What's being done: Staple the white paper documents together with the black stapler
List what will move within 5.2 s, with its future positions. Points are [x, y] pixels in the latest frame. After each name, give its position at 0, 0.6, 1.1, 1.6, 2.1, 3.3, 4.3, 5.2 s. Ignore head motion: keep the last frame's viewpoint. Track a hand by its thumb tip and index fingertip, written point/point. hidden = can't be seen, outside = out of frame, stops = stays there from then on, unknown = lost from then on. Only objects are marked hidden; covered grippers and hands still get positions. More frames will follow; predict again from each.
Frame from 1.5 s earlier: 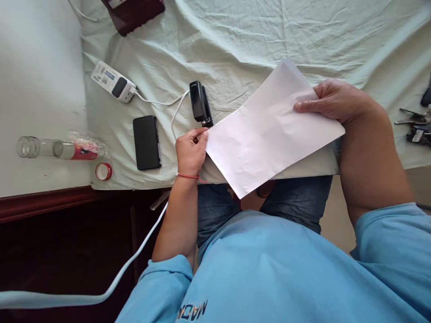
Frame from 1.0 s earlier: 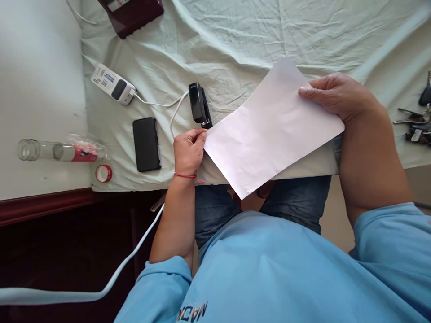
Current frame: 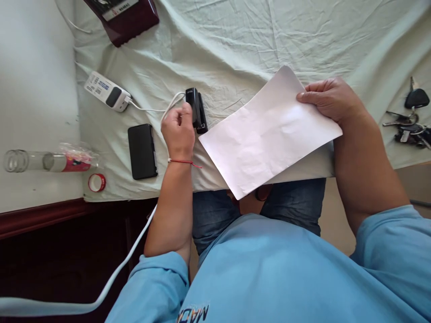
black stapler: [203, 114] [213, 121] [213, 118] [213, 118] [213, 118] [213, 118] [203, 77] [205, 75]
stack of white paper documents: [268, 135] [286, 153] [287, 144] [288, 139] [285, 139] [287, 137] [266, 120] [263, 119]
right hand: [297, 102]/[296, 102] [309, 118]/[310, 120] [312, 110]/[314, 111] [317, 109]/[318, 109] [320, 112]/[317, 112] [313, 105]/[310, 107] [294, 81]/[304, 91] [288, 77]/[301, 89]

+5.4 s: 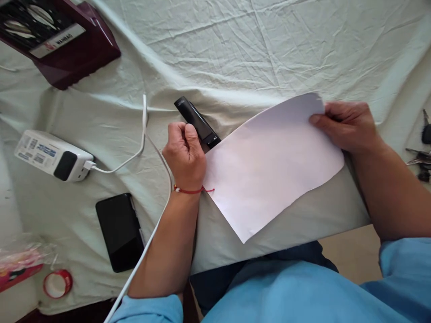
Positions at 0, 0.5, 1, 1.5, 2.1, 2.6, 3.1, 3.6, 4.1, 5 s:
black stapler: [198, 124] [194, 121] [181, 110] stops
stack of white paper documents: [275, 164] [280, 165] [282, 151] [287, 149] [284, 138] [272, 123] [272, 118] [272, 110] [273, 107] [285, 143]
left hand: [188, 122]/[192, 134] [185, 125]/[197, 140] [221, 147]/[220, 153] [216, 155]/[219, 152] [220, 148]/[210, 159] [215, 140]/[206, 158] [219, 143]/[209, 159] [217, 146]/[206, 161] [206, 137]/[200, 160] [211, 136]/[201, 159]
right hand: [307, 119]/[310, 125] [316, 121]/[318, 121] [323, 112]/[328, 110] [332, 111]/[338, 101] [337, 104]/[340, 93] [337, 96]/[333, 82] [335, 95]/[331, 89] [337, 94]/[332, 88] [348, 88]/[337, 83] [335, 106]/[331, 108]

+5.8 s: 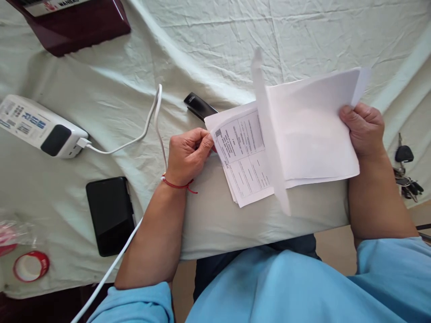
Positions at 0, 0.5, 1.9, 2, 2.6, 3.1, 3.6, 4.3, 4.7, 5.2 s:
stack of white paper documents: [286, 139] [288, 132] [281, 155] [279, 159] [281, 140] [274, 152] [274, 156] [277, 161] [278, 155] [277, 156]
left hand: [220, 134]/[213, 152] [226, 143]/[214, 151] unknown
right hand: [340, 110]/[334, 107] [345, 107]/[340, 104] [332, 116]/[325, 118] [332, 116]/[325, 119] [339, 111]/[333, 108] [315, 139]/[317, 127] [311, 140]/[316, 140] [324, 121]/[318, 124] [328, 116]/[321, 118] [319, 132]/[314, 129]

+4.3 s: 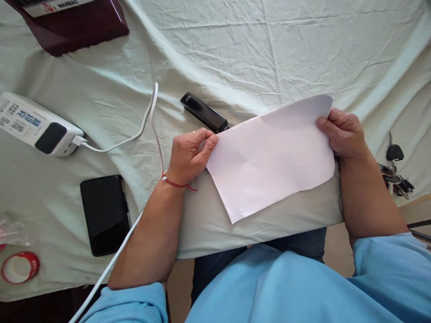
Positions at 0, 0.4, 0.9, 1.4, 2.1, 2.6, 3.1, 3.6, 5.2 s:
stack of white paper documents: [272, 160] [273, 154] [272, 155] [275, 144] [271, 150] [272, 147] [273, 144] [270, 164] [276, 164]
left hand: [218, 137]/[213, 147] [213, 134]/[213, 137] [211, 135]/[211, 137] [215, 138]/[216, 133] [219, 137]/[225, 119] [218, 142]/[224, 117] [223, 136]/[225, 118] [219, 134]/[223, 112] [239, 173]/[247, 153]
right hand: [316, 120]/[312, 124] [320, 115]/[315, 118] [312, 131]/[308, 129] [324, 110]/[321, 112] [317, 105]/[314, 113] [323, 108]/[323, 115] [323, 108]/[323, 113] [305, 118]/[313, 126] [304, 119]/[315, 126]

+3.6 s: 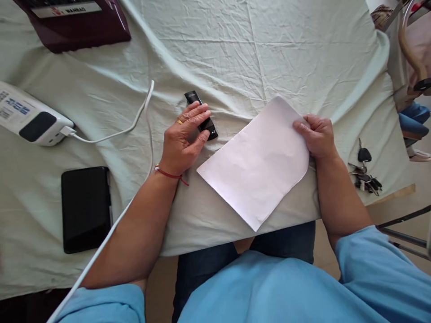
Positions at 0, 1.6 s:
left hand: [209, 132]/[213, 112] [226, 166]/[234, 150]

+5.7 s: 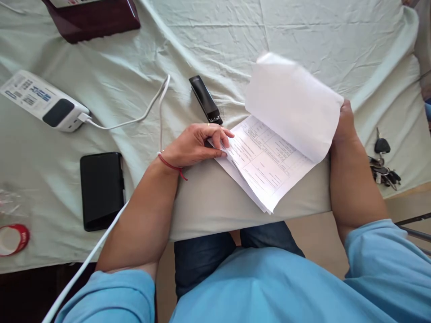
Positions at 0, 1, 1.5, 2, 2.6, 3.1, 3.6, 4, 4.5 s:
stack of white paper documents: [279, 148] [271, 146] [272, 145] [279, 146] [274, 151] [273, 140] [270, 151] [276, 153] [266, 135]
left hand: [230, 156]/[217, 155] [234, 133]/[222, 108] [228, 177]/[234, 163] [229, 164]/[232, 167] [233, 159]/[235, 157] [239, 106]/[237, 103] [237, 143]/[235, 145] [257, 165]/[266, 154] [271, 182]/[286, 170]
right hand: [315, 98]/[313, 110] [298, 113]/[306, 114] [300, 108]/[304, 113] [300, 108]/[310, 115] [298, 108]/[306, 114] [301, 112]/[308, 113] [297, 108]/[305, 114] [298, 109]/[303, 114] [302, 101]/[309, 116]

